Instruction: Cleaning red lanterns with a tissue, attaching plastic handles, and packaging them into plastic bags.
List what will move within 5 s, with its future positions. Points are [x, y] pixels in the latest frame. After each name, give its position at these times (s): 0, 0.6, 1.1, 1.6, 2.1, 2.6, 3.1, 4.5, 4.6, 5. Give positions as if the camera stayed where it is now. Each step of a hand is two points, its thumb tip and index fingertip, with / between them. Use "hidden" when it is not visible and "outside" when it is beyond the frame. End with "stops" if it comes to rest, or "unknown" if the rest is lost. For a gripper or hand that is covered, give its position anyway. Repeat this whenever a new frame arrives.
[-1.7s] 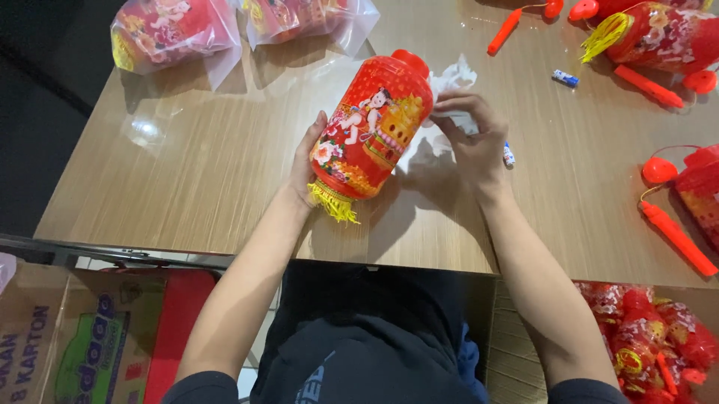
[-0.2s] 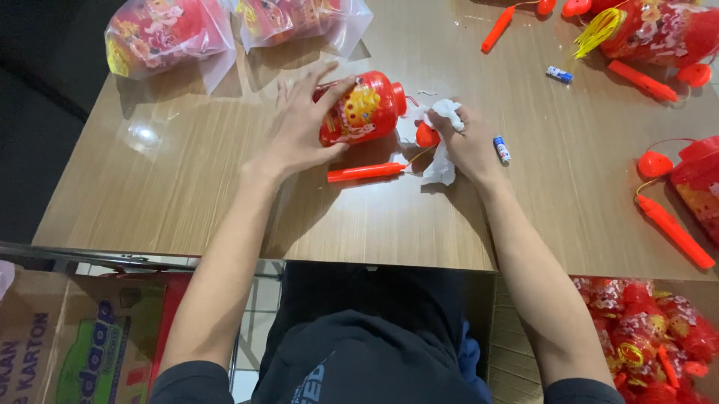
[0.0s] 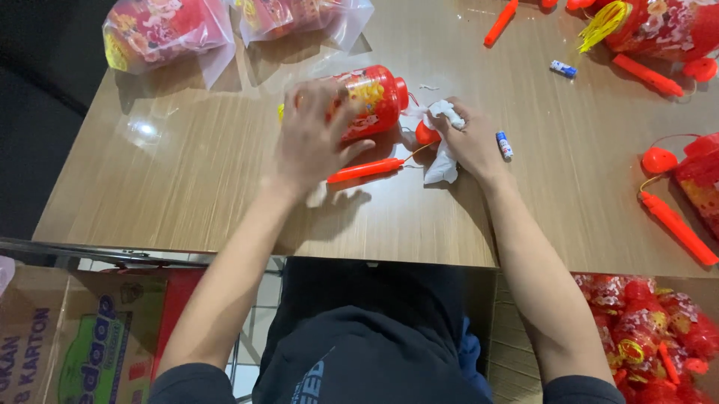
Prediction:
crumpled white tissue: [443, 132] [441, 107] [390, 161] [393, 163] [393, 160] [431, 129] [378, 154] [406, 139] [427, 128] [422, 130]
red plastic handle tube: [362, 171] [376, 177] [368, 174] [369, 168] [374, 166] [373, 155] [369, 154] [397, 165] [402, 159] [395, 161]
red handle end cap with cord: [394, 164] [403, 173] hidden hidden hidden [409, 159] hidden hidden hidden hidden
left hand: [374, 145]/[361, 105] [389, 182]/[386, 168] [382, 179]/[381, 159] [361, 162]/[365, 161] [357, 161]/[365, 161] [339, 153]/[342, 146] [361, 154]/[357, 150] [395, 178]/[398, 162] [394, 176]/[398, 162] [393, 178]/[391, 164]
right hand: [433, 113]/[429, 115] [451, 94]/[450, 83] [408, 177]/[396, 159] [404, 178]/[393, 163] [394, 175]/[387, 158] [427, 144]/[425, 129] [383, 165]/[376, 138] [396, 149]/[405, 117] [416, 129]/[423, 109] [411, 147]/[419, 120]

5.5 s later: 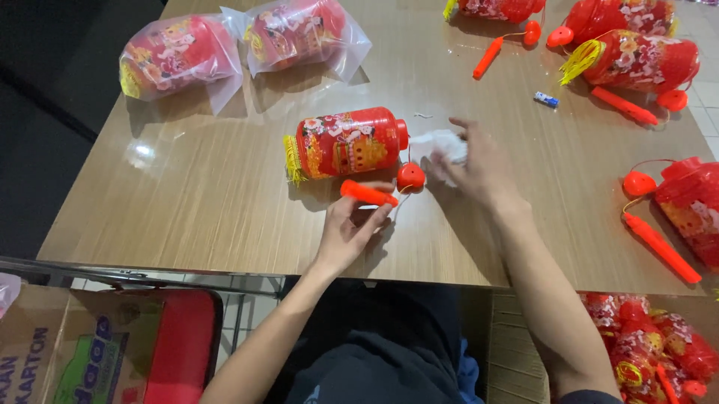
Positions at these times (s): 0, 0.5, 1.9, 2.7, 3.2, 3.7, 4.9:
red plastic handle tube: [365, 193] [375, 218] [399, 229] [400, 215] [413, 209] [405, 209] [429, 206]
red handle end cap with cord: [390, 201] hidden [367, 224] [371, 215] [379, 207] stops
left hand: [391, 208]/[391, 189] [387, 219]/[392, 204] [378, 234]/[376, 219] [385, 223]/[383, 208] [393, 221]/[388, 201] [391, 221]/[393, 198] [396, 219]/[375, 208]
right hand: [436, 159]/[449, 124] [442, 178]/[449, 152] [467, 213]/[473, 183] [411, 216]/[402, 209] [411, 219]/[408, 197] [405, 218]/[405, 200] [431, 201]/[431, 225]

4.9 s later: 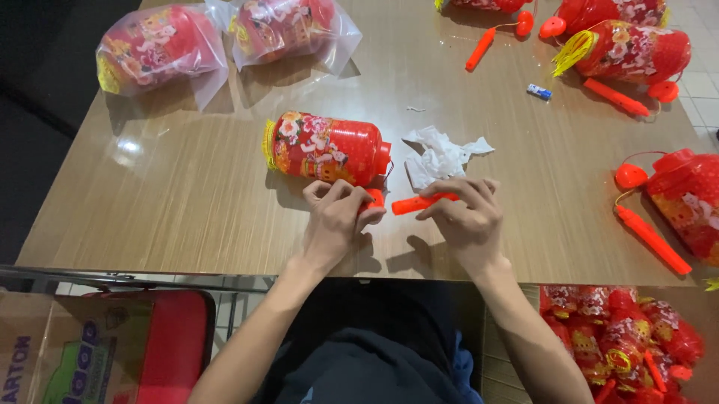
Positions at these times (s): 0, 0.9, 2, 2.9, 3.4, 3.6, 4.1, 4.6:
red plastic handle tube: [422, 202] [381, 203] [406, 203] [417, 189] [385, 202] [388, 198] [411, 209] [410, 218]
red handle end cap with cord: [366, 206] hidden [344, 210] [344, 210] [339, 217] [338, 220] [334, 226] [342, 222]
blue and white battery: [539, 91] [539, 91] [539, 91] [493, 120] [407, 182] [403, 178] [420, 180] [411, 192]
left hand: [389, 216]/[368, 205] [387, 226]/[383, 185] [411, 224]/[413, 184] [419, 205]/[420, 167] [391, 216]/[391, 181] [392, 216]/[385, 175] [332, 230]/[347, 222] [337, 244]/[349, 228]
right hand: [425, 196]/[425, 221] [444, 219]/[448, 196] [439, 204]/[431, 155] [496, 124]/[504, 102] [403, 194]/[409, 170] [398, 204]/[405, 162] [412, 206]/[416, 172] [410, 216]/[413, 186]

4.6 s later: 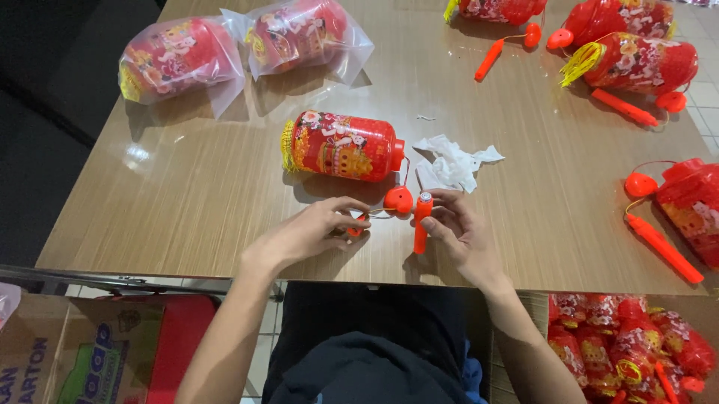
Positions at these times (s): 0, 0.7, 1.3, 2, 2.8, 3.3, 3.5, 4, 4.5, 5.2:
red handle end cap with cord: [357, 227] [390, 214] [398, 217] [398, 217] [393, 218] [389, 211] [391, 214] [392, 211] [396, 219] [402, 218]
round red lantern cap on cord: [399, 201] [399, 201] [379, 243] [382, 195] stops
blue and white battery: [426, 198] [411, 221] hidden hidden hidden hidden hidden hidden hidden hidden
left hand: [350, 248]/[362, 233] [393, 227]/[399, 204] [400, 223]/[405, 204] [399, 223]/[405, 203] [397, 227]/[400, 207] [395, 222]/[398, 202] [398, 224]/[401, 205] [398, 221]/[399, 201] [402, 226]/[403, 205] [400, 218]/[407, 204]
right hand: [423, 221]/[425, 192] [417, 234]/[414, 206] [422, 225]/[415, 218] [415, 219]/[417, 208] [413, 231]/[427, 205] [413, 221]/[418, 203] [421, 216]/[420, 207] [424, 213]/[421, 205] [427, 217]/[418, 220] [416, 226]/[408, 221]

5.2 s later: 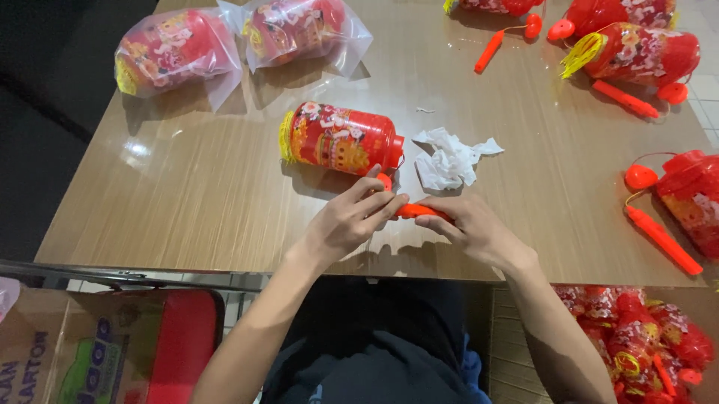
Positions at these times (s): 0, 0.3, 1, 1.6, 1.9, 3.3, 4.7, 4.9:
left hand: [399, 210]/[407, 196] [397, 205]/[406, 196] [403, 212]/[402, 185] [401, 209]/[398, 183] [398, 208]/[398, 189] [399, 216]/[393, 197] stops
right hand: [416, 218]/[408, 214] [412, 213]/[405, 218] [411, 209]/[419, 210] [408, 208]/[412, 198] [410, 209]/[410, 196] [410, 214]/[411, 209] [411, 219]/[406, 208] [412, 223]/[403, 214]

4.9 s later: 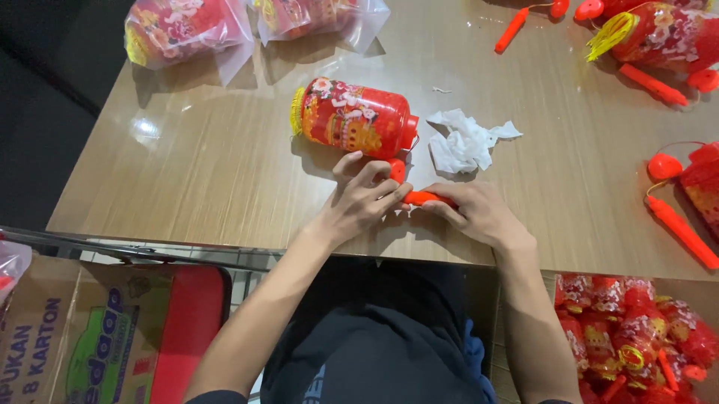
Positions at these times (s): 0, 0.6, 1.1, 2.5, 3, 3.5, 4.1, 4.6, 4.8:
right hand: [425, 205]/[416, 196] [422, 206]/[418, 192] [422, 205]/[418, 193] [419, 203]/[420, 202] [421, 206]/[417, 195] [425, 205]/[421, 187] [423, 209]/[420, 194] [425, 199]/[425, 184] [418, 201]/[424, 183]

